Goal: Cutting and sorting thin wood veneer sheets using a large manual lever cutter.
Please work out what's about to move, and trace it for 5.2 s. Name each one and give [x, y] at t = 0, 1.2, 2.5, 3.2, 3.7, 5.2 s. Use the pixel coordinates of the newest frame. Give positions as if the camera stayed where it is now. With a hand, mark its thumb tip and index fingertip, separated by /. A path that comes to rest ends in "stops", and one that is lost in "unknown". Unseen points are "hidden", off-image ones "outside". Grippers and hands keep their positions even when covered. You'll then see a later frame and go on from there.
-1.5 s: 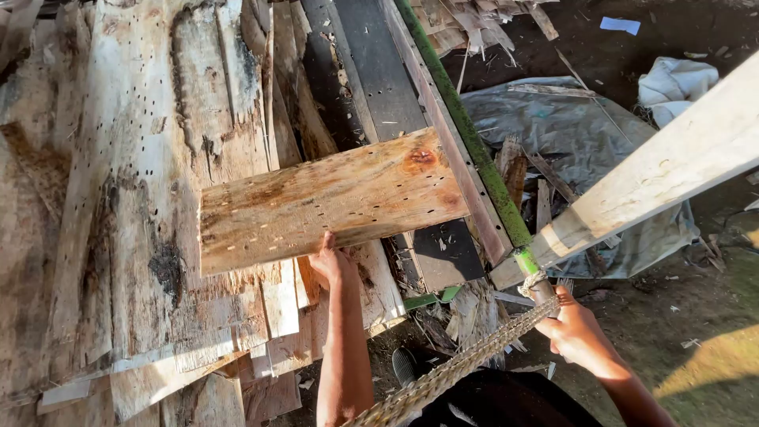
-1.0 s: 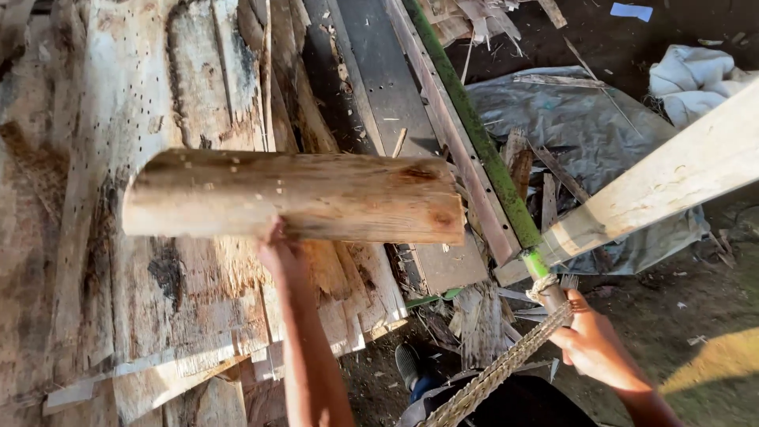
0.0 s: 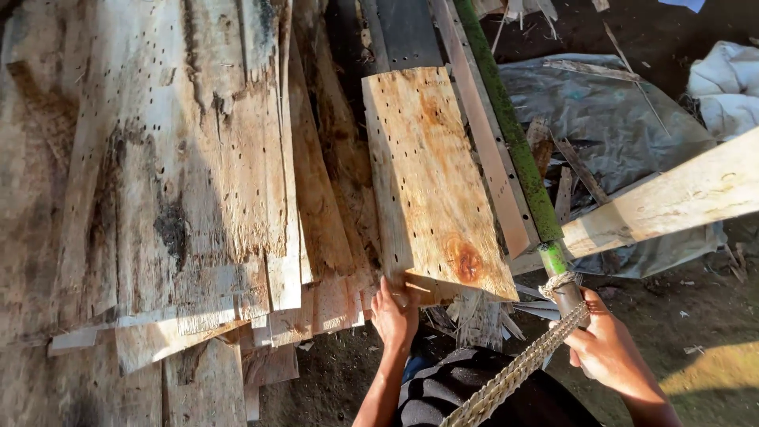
rectangular veneer sheet with a reddish knot: [433, 184] [417, 144] [378, 118] [405, 92] [416, 105] [341, 167]
left hand: [417, 289]/[377, 271] [406, 222]/[392, 214] [389, 185]/[385, 183] [402, 156]/[381, 165] [408, 167]/[375, 161] [419, 181]/[411, 184]
right hand: [557, 324]/[558, 293] [542, 322]/[549, 297] [547, 316]/[559, 295] [547, 322]/[561, 296] [545, 314]/[560, 294] [540, 316]/[551, 290]

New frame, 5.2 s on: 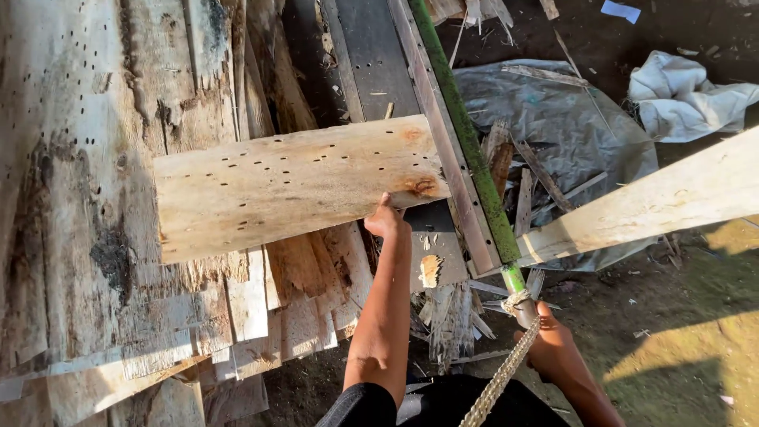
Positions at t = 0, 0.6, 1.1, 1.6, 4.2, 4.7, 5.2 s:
green cutter lever with long steel blade: [460, 142] [457, 150] [482, 114] [451, 134] hidden hidden [430, 337]
left hand: [387, 193]/[379, 195] [461, 300]/[464, 298] [692, 411]/[599, 360] [553, 369]/[556, 352] [175, 380]/[125, 397] [233, 307]/[220, 294] [221, 313]/[213, 289]
right hand: [515, 333]/[524, 305] [517, 337]/[521, 316] [511, 394]/[517, 374] [508, 390]/[514, 372] unknown

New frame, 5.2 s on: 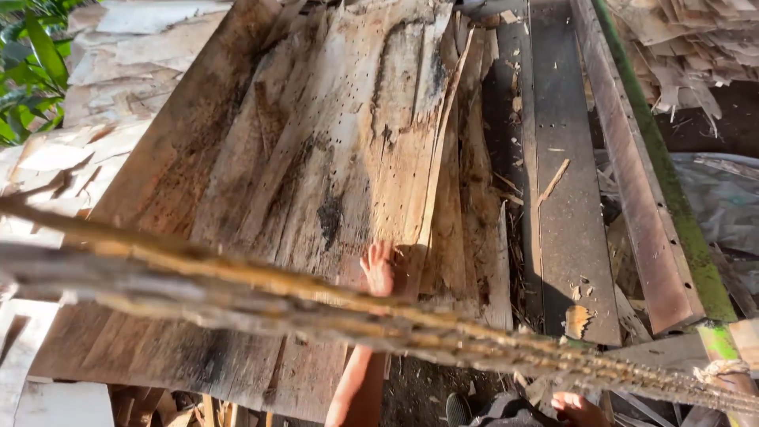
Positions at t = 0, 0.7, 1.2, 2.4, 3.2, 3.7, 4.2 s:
green cutter lever with long steel blade: [640, 160] [640, 160] [640, 160] [640, 160] [640, 160] [640, 160] outside
small narrow veneer piece with a jagged end: hidden hidden [490, 259] [506, 239] [583, 302] [610, 307] [584, 263]
long ragged veneer sheet with many holes: [356, 136] [359, 136] [376, 121] [394, 163] [390, 167] [402, 171] [402, 171]
left hand: [392, 259]/[393, 241] [369, 254]/[357, 263] [399, 236]/[393, 228] [390, 291]/[398, 283] [464, 313]/[458, 317] [589, 362]/[572, 336] [532, 236]/[546, 232]
right hand: [554, 397]/[553, 393] [545, 385]/[531, 377] [500, 336]/[494, 330] [564, 317]/[539, 303] [619, 405]/[608, 394] [633, 408]/[615, 397] outside

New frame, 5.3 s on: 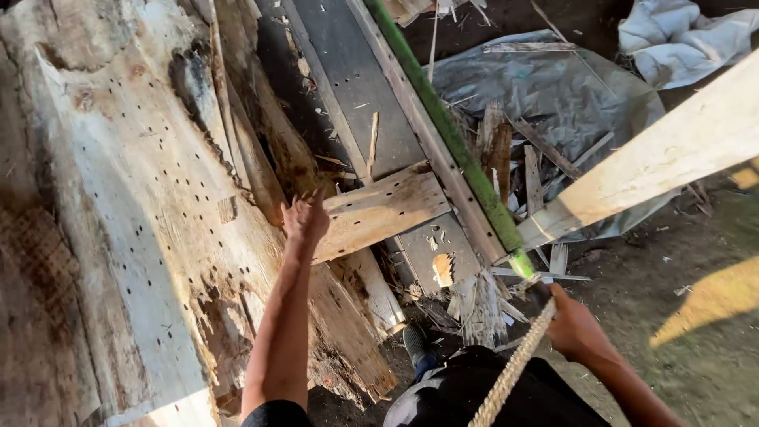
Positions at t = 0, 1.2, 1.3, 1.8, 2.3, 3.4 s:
green cutter lever with long steel blade: [436, 136] [441, 135] [443, 137] [435, 120] [421, 145] [412, 128]
small narrow veneer piece with a jagged end: [379, 213] [349, 194] [353, 196] [365, 198] [362, 199] [405, 167]
left hand: [316, 208]/[328, 183] [352, 213]/[357, 212] [352, 212]/[357, 212] [368, 211]/[366, 211] [368, 214]/[371, 216] [382, 161]/[373, 156]
right hand: [536, 321]/[540, 291] [536, 310]/[539, 287] [537, 313]/[536, 284] [553, 310]/[551, 273] [512, 313]/[517, 287] [525, 292]/[539, 261]

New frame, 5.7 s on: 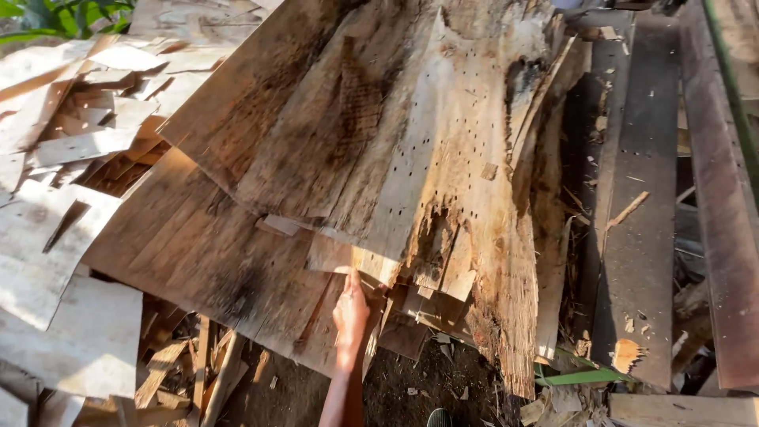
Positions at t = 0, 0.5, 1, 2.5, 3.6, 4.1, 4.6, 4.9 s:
green cutter lever with long steel blade: [729, 190] [729, 190] [729, 190] outside outside outside outside outside
long ragged veneer sheet with many holes: [451, 166] [464, 177] [499, 193] [621, 232] [616, 207] [620, 211] [611, 207] [608, 212]
left hand: [359, 293]/[350, 265] [386, 296]/[382, 284] [427, 325]/[419, 311] [565, 353]/[556, 326] [570, 312]/[558, 292] [566, 301]/[561, 290] [573, 274]/[565, 262] [588, 270]/[586, 261]

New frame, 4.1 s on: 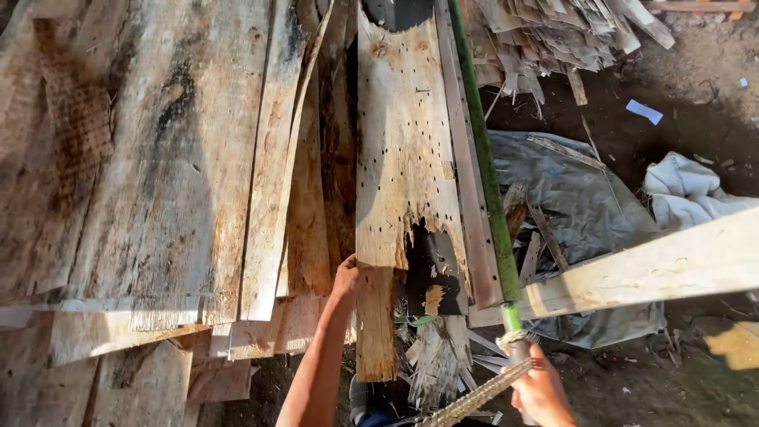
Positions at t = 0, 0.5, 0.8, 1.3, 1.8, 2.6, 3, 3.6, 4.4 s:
green cutter lever with long steel blade: [477, 160] [521, 168] [555, 167] [543, 160] [522, 152] [614, 161] [605, 170] [501, 175] [503, 200]
long ragged veneer sheet with many holes: [406, 160] [400, 158] [393, 167] [274, 86] [236, 186] [294, 220] [275, 239] [293, 218] [293, 216]
left hand: [375, 268]/[372, 257] [373, 241]/[367, 230] [370, 241]/[369, 231] [373, 217]/[365, 209] [304, 232]/[308, 230] [357, 262]/[364, 264] [362, 279]/[366, 282] [379, 255]/[381, 257] [376, 253]/[379, 256]
right hand: [500, 366]/[507, 348] [512, 366]/[516, 347] [511, 372]/[518, 357] [515, 375]/[520, 357] [524, 374]/[525, 353] [513, 370]/[523, 352] [526, 379]/[531, 346] [520, 366]/[523, 337] [513, 364]/[525, 347]

